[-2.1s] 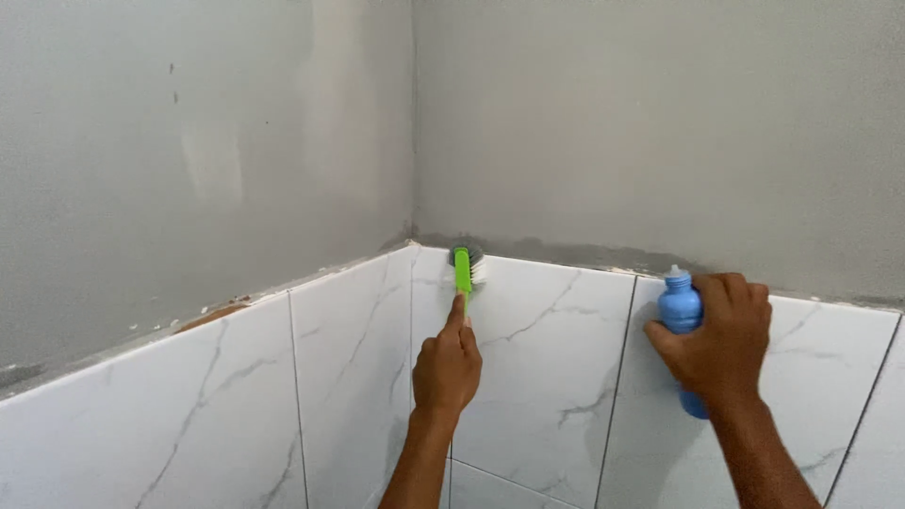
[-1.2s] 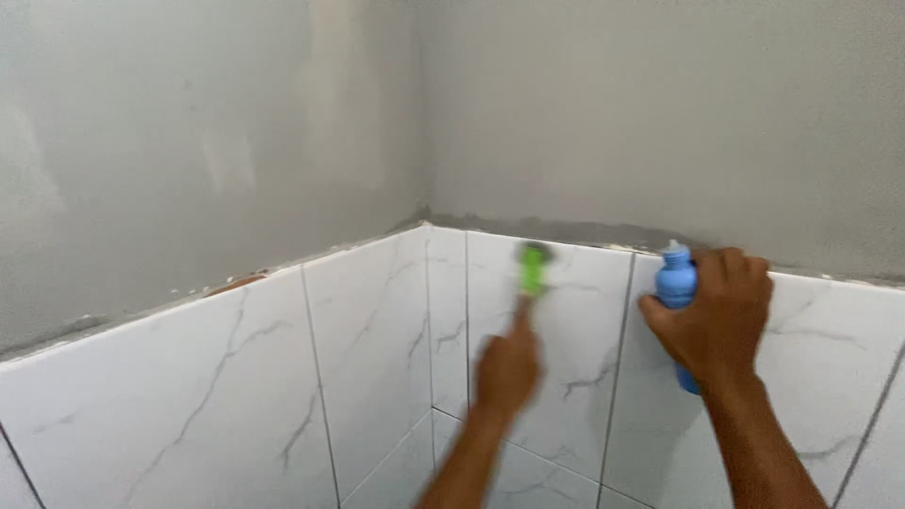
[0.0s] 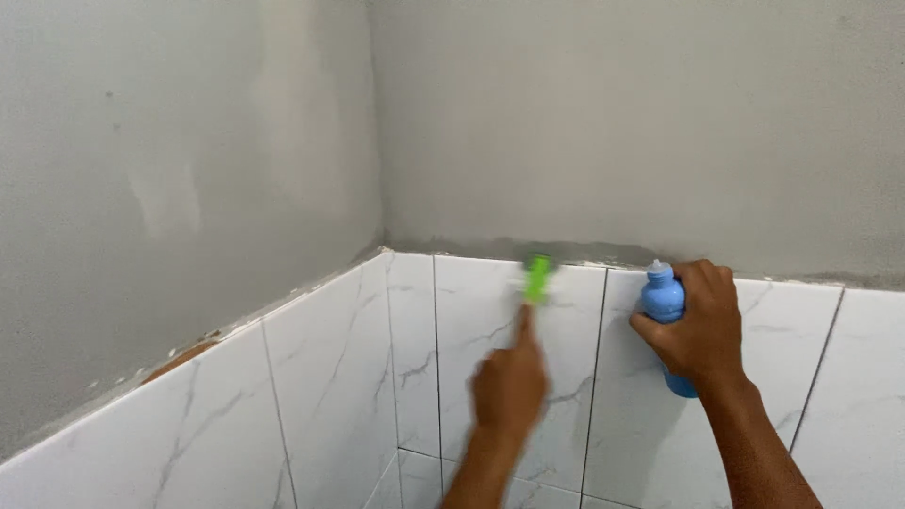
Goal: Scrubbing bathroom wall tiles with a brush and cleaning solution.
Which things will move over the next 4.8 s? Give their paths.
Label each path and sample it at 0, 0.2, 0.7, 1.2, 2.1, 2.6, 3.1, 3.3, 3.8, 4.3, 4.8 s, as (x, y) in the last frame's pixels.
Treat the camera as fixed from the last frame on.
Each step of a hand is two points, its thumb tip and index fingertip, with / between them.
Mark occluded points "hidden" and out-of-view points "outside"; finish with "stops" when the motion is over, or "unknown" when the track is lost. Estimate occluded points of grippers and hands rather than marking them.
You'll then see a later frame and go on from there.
green scrub brush: (534, 288) (444, 274) (561, 298) (482, 310) (597, 333) (457, 268) (451, 274) (457, 272) (421, 288) (569, 327) (565, 336)
left hand: (531, 347)/(519, 299) (454, 323)/(442, 291) (551, 356)/(542, 310) (485, 366)/(473, 326) (576, 384)/(570, 342) (474, 319)/(458, 288) (466, 323)/(452, 291) (468, 324)/(451, 290) (443, 339)/(424, 306) (559, 381)/(553, 337) (547, 392)/(543, 354)

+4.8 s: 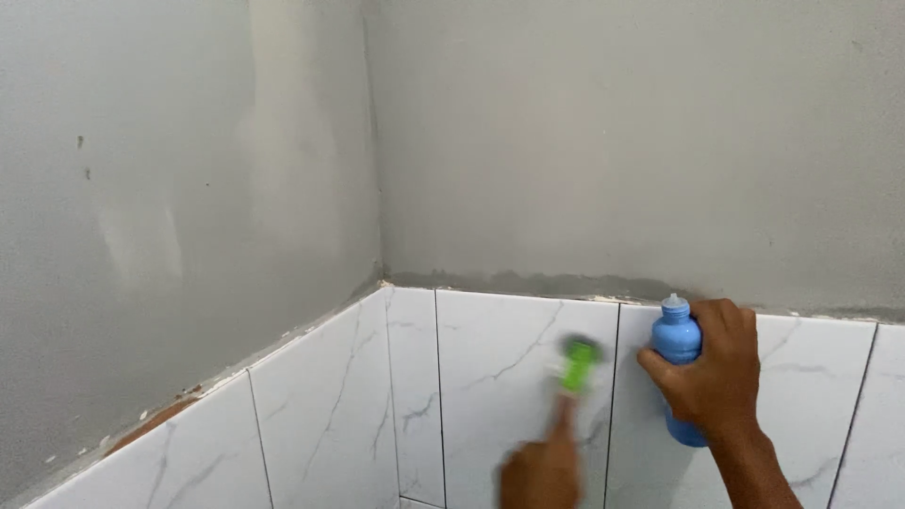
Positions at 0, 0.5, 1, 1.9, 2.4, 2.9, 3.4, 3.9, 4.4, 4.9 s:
green scrub brush: (575, 375) (429, 346) (485, 353) (469, 355) (452, 359) (569, 369) (531, 374) (455, 364) (537, 373) (579, 415)
left hand: (559, 438)/(553, 395) (446, 401)/(431, 366) (496, 412)/(480, 372) (485, 412)/(468, 380) (475, 413)/(457, 381) (570, 431)/(555, 391) (539, 438)/(519, 394) (467, 417)/(448, 380) (535, 434)/(520, 390) (563, 471)/(551, 422)

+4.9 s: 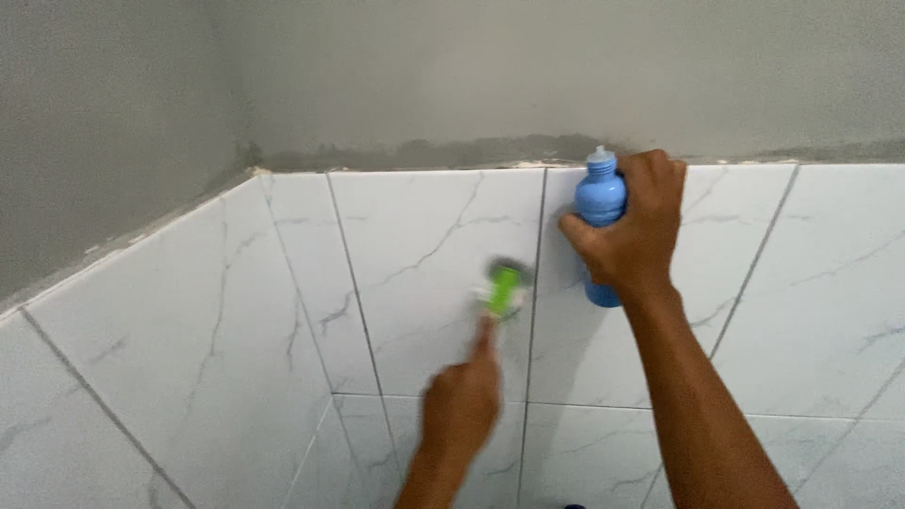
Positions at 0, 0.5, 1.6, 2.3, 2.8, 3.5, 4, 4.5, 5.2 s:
green scrub brush: (499, 298) (399, 274) (390, 272) (350, 269) (499, 296) (453, 308) (391, 410) (381, 318) (387, 377)
blue cleaner bottle with orange label: (602, 226) (602, 226) (673, 254) (626, 235) (632, 236) (626, 246) (630, 256) (515, 364) (484, 397)
left hand: (484, 355)/(471, 310) (421, 339)/(402, 296) (421, 334)/(403, 286) (386, 323)/(362, 287) (506, 360)/(489, 316) (466, 364)/(449, 326) (392, 456)/(382, 423) (381, 371)/(368, 338) (393, 420)/(377, 384)
right hand: (570, 210)/(603, 177) (574, 203)/(609, 175) (628, 234)/(675, 181) (613, 199)/(622, 181) (609, 200)/(643, 166) (597, 211)/(633, 167) (589, 231)/(634, 177) (499, 345)/(526, 320) (469, 376)/(495, 355)

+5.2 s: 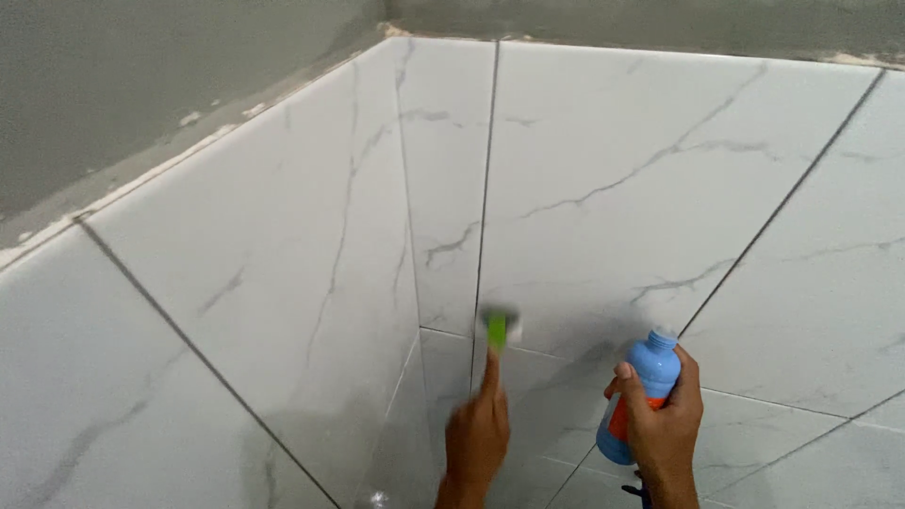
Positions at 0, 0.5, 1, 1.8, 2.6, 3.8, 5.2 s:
green scrub brush: (496, 336) (489, 255) (498, 295) (536, 240) (521, 322) (540, 264) (532, 338)
blue cleaner bottle with orange label: (639, 396) (636, 415) (657, 412) (645, 422) (634, 429) (644, 436) (659, 453)
left hand: (500, 388)/(486, 344) (493, 323)/(479, 275) (502, 356)/(488, 314) (534, 309)/(521, 260) (522, 375)/(511, 331) (540, 329)/(527, 281) (542, 387)/(525, 346)
right hand: (623, 366)/(659, 343) (619, 386)/(649, 364) (641, 383)/(670, 357) (629, 391)/(654, 360) (619, 403)/(644, 377) (624, 409)/(650, 383) (640, 427)/(666, 401)

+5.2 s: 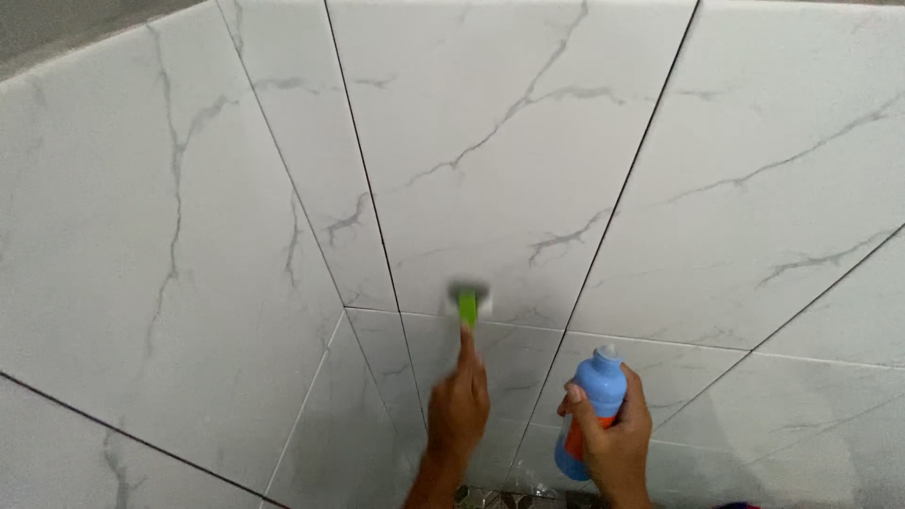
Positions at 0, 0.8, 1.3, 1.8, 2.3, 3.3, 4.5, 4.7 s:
green scrub brush: (468, 312) (478, 349) (475, 333) (493, 259) (517, 245) (471, 349) (414, 309) (409, 290)
blue cleaner bottle with orange label: (590, 411) (597, 412) (590, 416) (602, 414) (601, 410) (583, 416) (440, 297) (374, 300)
left hand: (482, 360)/(461, 322) (488, 398)/(468, 352) (485, 382)/(467, 336) (507, 322)/(481, 275) (522, 311)/(503, 260) (473, 395)/(459, 355) (423, 364)/(410, 328) (408, 361)/(406, 378)
right hand: (570, 389)/(596, 360) (572, 388)/(600, 358) (567, 396)/(593, 363) (579, 398)/(604, 363) (579, 389)/(606, 357) (563, 394)/(588, 365) (433, 235)/(405, 259) (393, 223)/(353, 254)

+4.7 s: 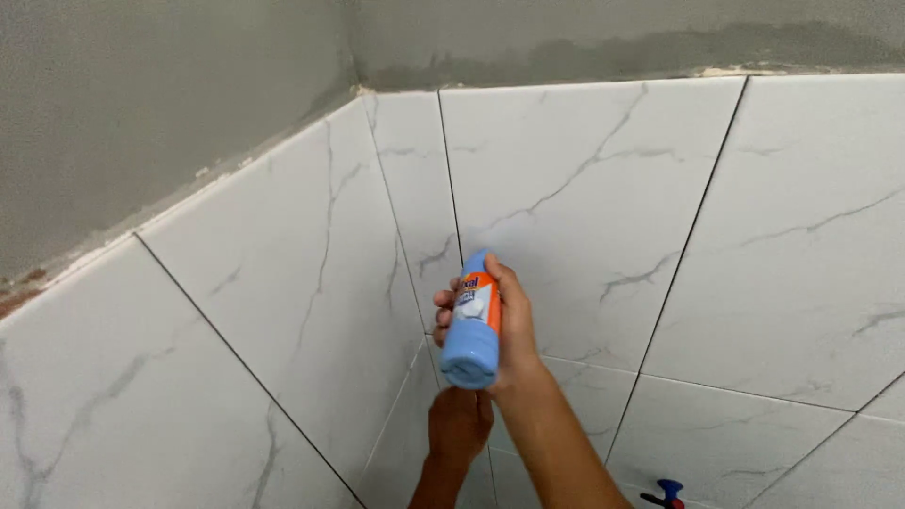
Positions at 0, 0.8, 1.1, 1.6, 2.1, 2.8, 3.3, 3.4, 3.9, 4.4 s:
green scrub brush: (492, 322) (484, 218) (488, 366) (484, 311) (473, 238) (478, 271) (497, 243) (498, 246) (492, 267) (493, 319)
blue cleaner bottle with orange label: (474, 320) (580, 402) (583, 411) (586, 425) (584, 424) (595, 445) (583, 445) stops
left hand: (484, 390)/(481, 407) (491, 278)/(471, 234) (494, 408)/(478, 372) (493, 357)/(475, 321) (479, 296)/(460, 253) (484, 324)/(465, 285) (501, 303)/(482, 260) (501, 306)/(483, 264) (496, 323)/(478, 281) (499, 365)/(482, 327)
right hand: (495, 255)/(459, 279) (579, 360)/(555, 355) (579, 374)/(563, 367) (577, 390)/(572, 381) (580, 391)/(573, 382) (590, 409)/(587, 402) (579, 413)/(577, 409) (578, 413)/(578, 413) stops

